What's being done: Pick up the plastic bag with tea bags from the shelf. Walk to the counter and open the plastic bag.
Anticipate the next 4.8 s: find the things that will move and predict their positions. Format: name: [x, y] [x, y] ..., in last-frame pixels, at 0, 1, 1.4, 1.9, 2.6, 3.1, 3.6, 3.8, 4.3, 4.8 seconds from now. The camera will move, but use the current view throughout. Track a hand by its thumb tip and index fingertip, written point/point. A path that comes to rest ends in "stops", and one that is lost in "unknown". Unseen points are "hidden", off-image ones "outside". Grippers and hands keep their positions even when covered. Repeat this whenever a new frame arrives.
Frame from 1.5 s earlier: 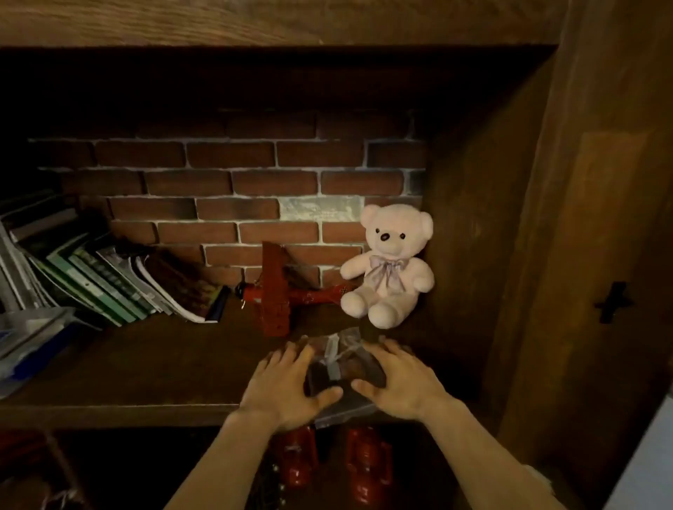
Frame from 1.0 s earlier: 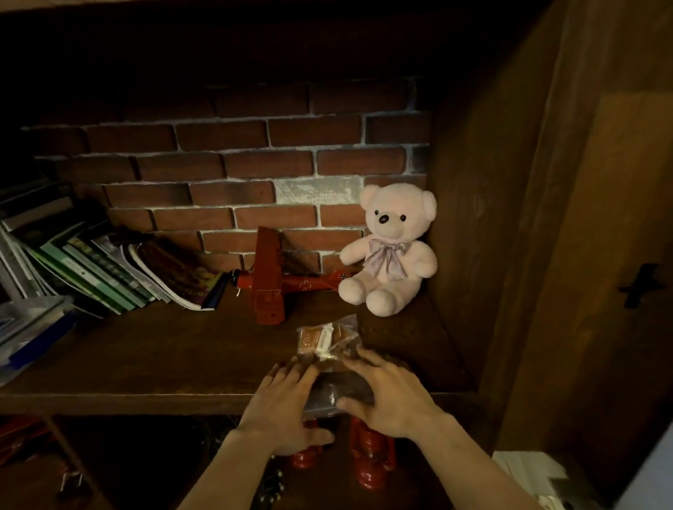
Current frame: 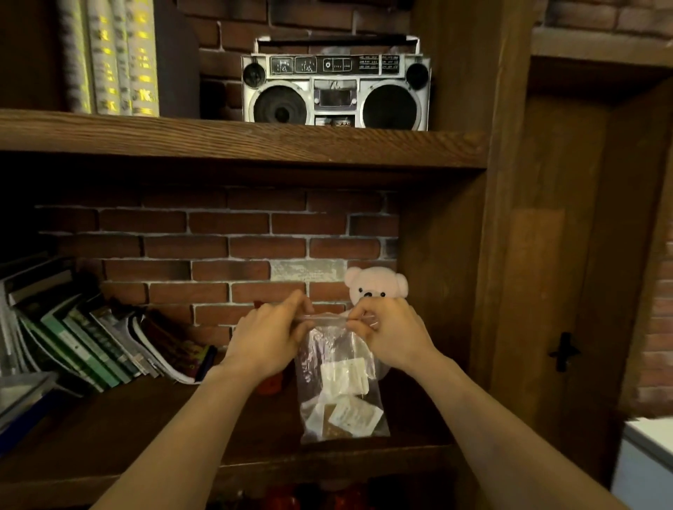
clear plastic zip bag: [340, 379] [450, 455] outside hidden hidden hidden hidden hidden hidden hidden
bunch of orange and white tea bags: [345, 400] [448, 479] outside hidden hidden hidden hidden hidden hidden hidden
left hand: [312, 321]/[309, 315] [420, 403]/[418, 405] outside unknown
right hand: [348, 321]/[349, 324] [474, 426]/[468, 432] outside unknown

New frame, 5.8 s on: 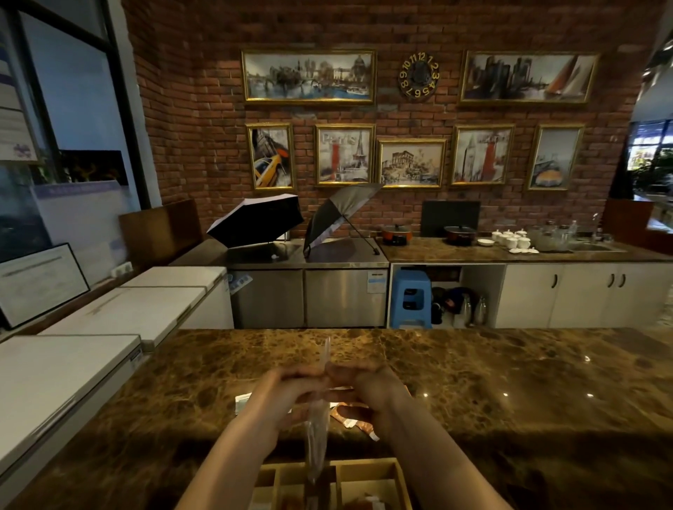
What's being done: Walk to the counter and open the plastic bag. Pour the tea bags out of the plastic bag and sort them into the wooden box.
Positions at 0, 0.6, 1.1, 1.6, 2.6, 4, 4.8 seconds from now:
clear plastic zip bag: [319, 410] [311, 405] [338, 369] [331, 378] [319, 455] [377, 408] [375, 411]
bunch of orange and white tea bags: [316, 454] [307, 444] [350, 405] [365, 394] [335, 432] [362, 495] [362, 495]
left hand: [326, 384]/[327, 376] [283, 359]/[283, 359] [302, 326]/[309, 323] [282, 365]/[293, 364] [324, 404]/[323, 388] [365, 441]/[359, 387] [350, 430]/[352, 412]
right hand: [327, 371]/[324, 373] [355, 369]/[346, 378] [357, 419]/[337, 428] [376, 417]/[366, 407] [356, 420]/[347, 402] [406, 383]/[395, 373] [407, 383]/[400, 377]

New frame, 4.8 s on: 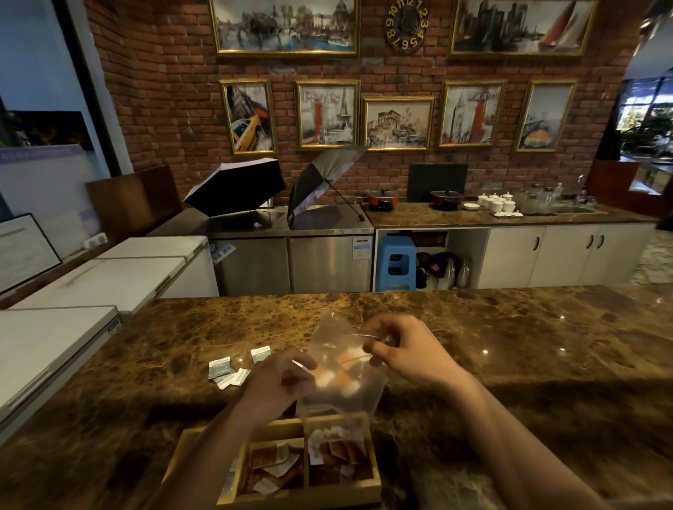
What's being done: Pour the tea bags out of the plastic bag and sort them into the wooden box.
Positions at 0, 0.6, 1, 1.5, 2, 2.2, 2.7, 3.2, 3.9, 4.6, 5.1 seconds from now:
clear plastic zip bag: [341, 370] [416, 380] [467, 418] [481, 447] [463, 449] [475, 440] stops
white tea bag: [297, 360] [297, 360] [297, 360] [297, 360] [297, 360] [297, 360] [297, 360] [297, 360] [297, 360] [290, 378] [286, 386]
left hand: [312, 389]/[314, 372] [401, 365]/[386, 338] [457, 408]/[456, 377] [485, 479]/[484, 437] [444, 462]/[442, 425] [402, 440]/[405, 409] [283, 467]/[286, 450] [288, 457]/[290, 449] [304, 375]/[305, 359] [285, 366]/[284, 363] [282, 385]/[284, 372]
right hand: [368, 342]/[361, 336] [473, 351]/[473, 344] [530, 415]/[540, 407] [530, 458]/[523, 423] [514, 452]/[518, 439] [503, 442]/[509, 430] [350, 444]/[344, 416] [331, 453]/[318, 446] [337, 394]/[337, 380] [353, 380]/[347, 358] [362, 385]/[356, 374]

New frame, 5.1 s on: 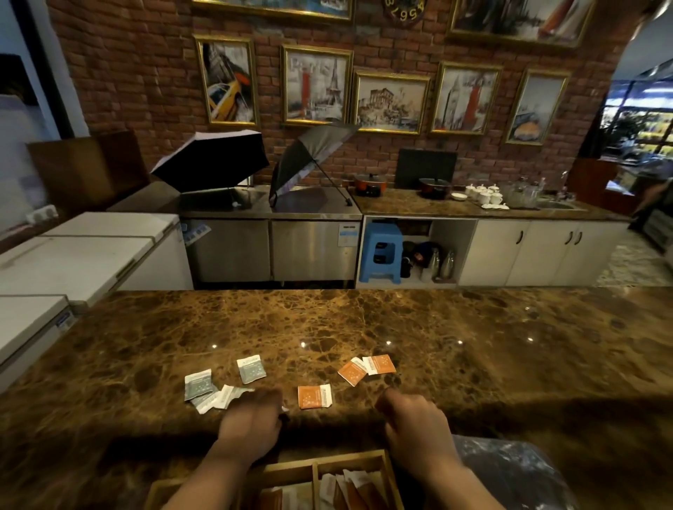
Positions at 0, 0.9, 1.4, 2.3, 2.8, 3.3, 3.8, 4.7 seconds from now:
white tea bag: [283, 409] outside hidden hidden hidden hidden hidden hidden
orange tea bag: hidden [331, 485] [345, 481] [345, 481] [345, 481] hidden hidden hidden
orange tea bag: [314, 396] [314, 396] [315, 395] [299, 402] [286, 434] [292, 484] [296, 500] hidden
orange tea bag: [380, 365] [380, 365] [380, 365] [375, 395] [361, 418] [360, 460] [348, 495] hidden
left hand: [281, 412]/[282, 394] outside/[290, 503] [310, 400]/[311, 386] [306, 401]/[303, 395] [284, 453]/[281, 440] outside/[281, 495] outside [262, 426]/[257, 404]
right hand: [383, 415]/[374, 401] [321, 495]/[325, 480] [382, 393]/[382, 381] [380, 392]/[372, 393] [366, 411]/[362, 403] [364, 455]/[358, 447] [359, 494]/[351, 489] [362, 384]/[355, 368]

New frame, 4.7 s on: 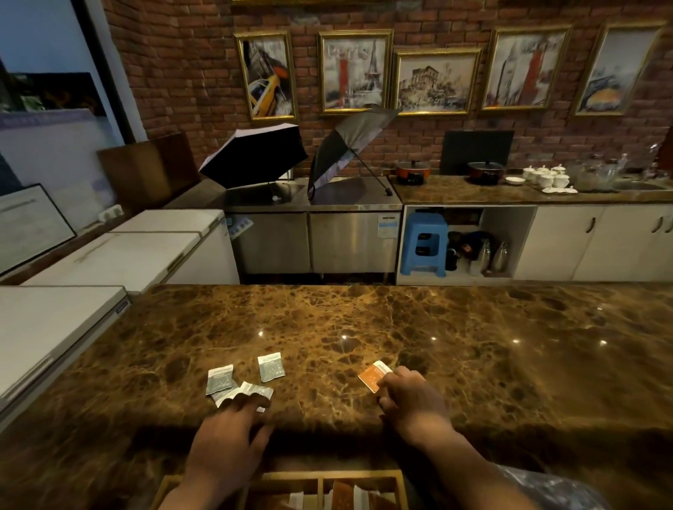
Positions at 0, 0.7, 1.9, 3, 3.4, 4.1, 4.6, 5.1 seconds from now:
orange tea bag: [375, 375] [371, 394] [362, 485] hidden hidden hidden hidden hidden
gray-green tea bag: [256, 394] [261, 405] [217, 439] outside hidden hidden hidden hidden
gray-green tea bag: [271, 367] [271, 367] [271, 367] [271, 367] [271, 367] [269, 372] [276, 386] [273, 407]
gray-green tea bag: [220, 380] [220, 380] [220, 380] [220, 380] [220, 380] [224, 376] [206, 390] [188, 418]
left hand: [271, 431]/[268, 407] [268, 413]/[256, 398] [212, 454]/[218, 438] [155, 479]/[156, 480] [197, 416]/[198, 394] [230, 401]/[237, 375] [219, 400]/[220, 389] [172, 426]/[184, 409]
right hand: [380, 394]/[374, 375] [372, 386]/[372, 386] [360, 470]/[353, 469] [336, 466]/[336, 471] [277, 403]/[279, 386] [274, 379]/[271, 376] [272, 400]/[277, 392] [266, 414]/[271, 405]

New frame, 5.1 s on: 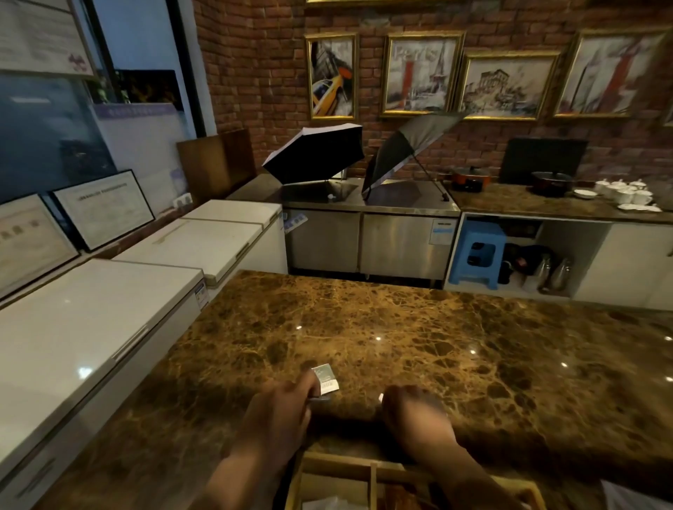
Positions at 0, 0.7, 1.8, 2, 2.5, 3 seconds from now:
gray-green tea bag: [382, 399] outside hidden hidden hidden hidden
gray-green tea bag: [317, 397] outside hidden hidden hidden hidden
gray-green tea bag: [325, 379] [325, 379] [330, 384] [328, 384] [325, 379] [342, 498]
left hand: [310, 403]/[319, 389] outside [336, 389]/[332, 369] [334, 383]/[330, 374] [328, 384]/[331, 374] outside/[356, 485]
right hand: [381, 404]/[382, 396] outside/[331, 497] [375, 378]/[384, 353] [373, 374]/[388, 348] [376, 387]/[389, 359] [382, 418]/[392, 392]

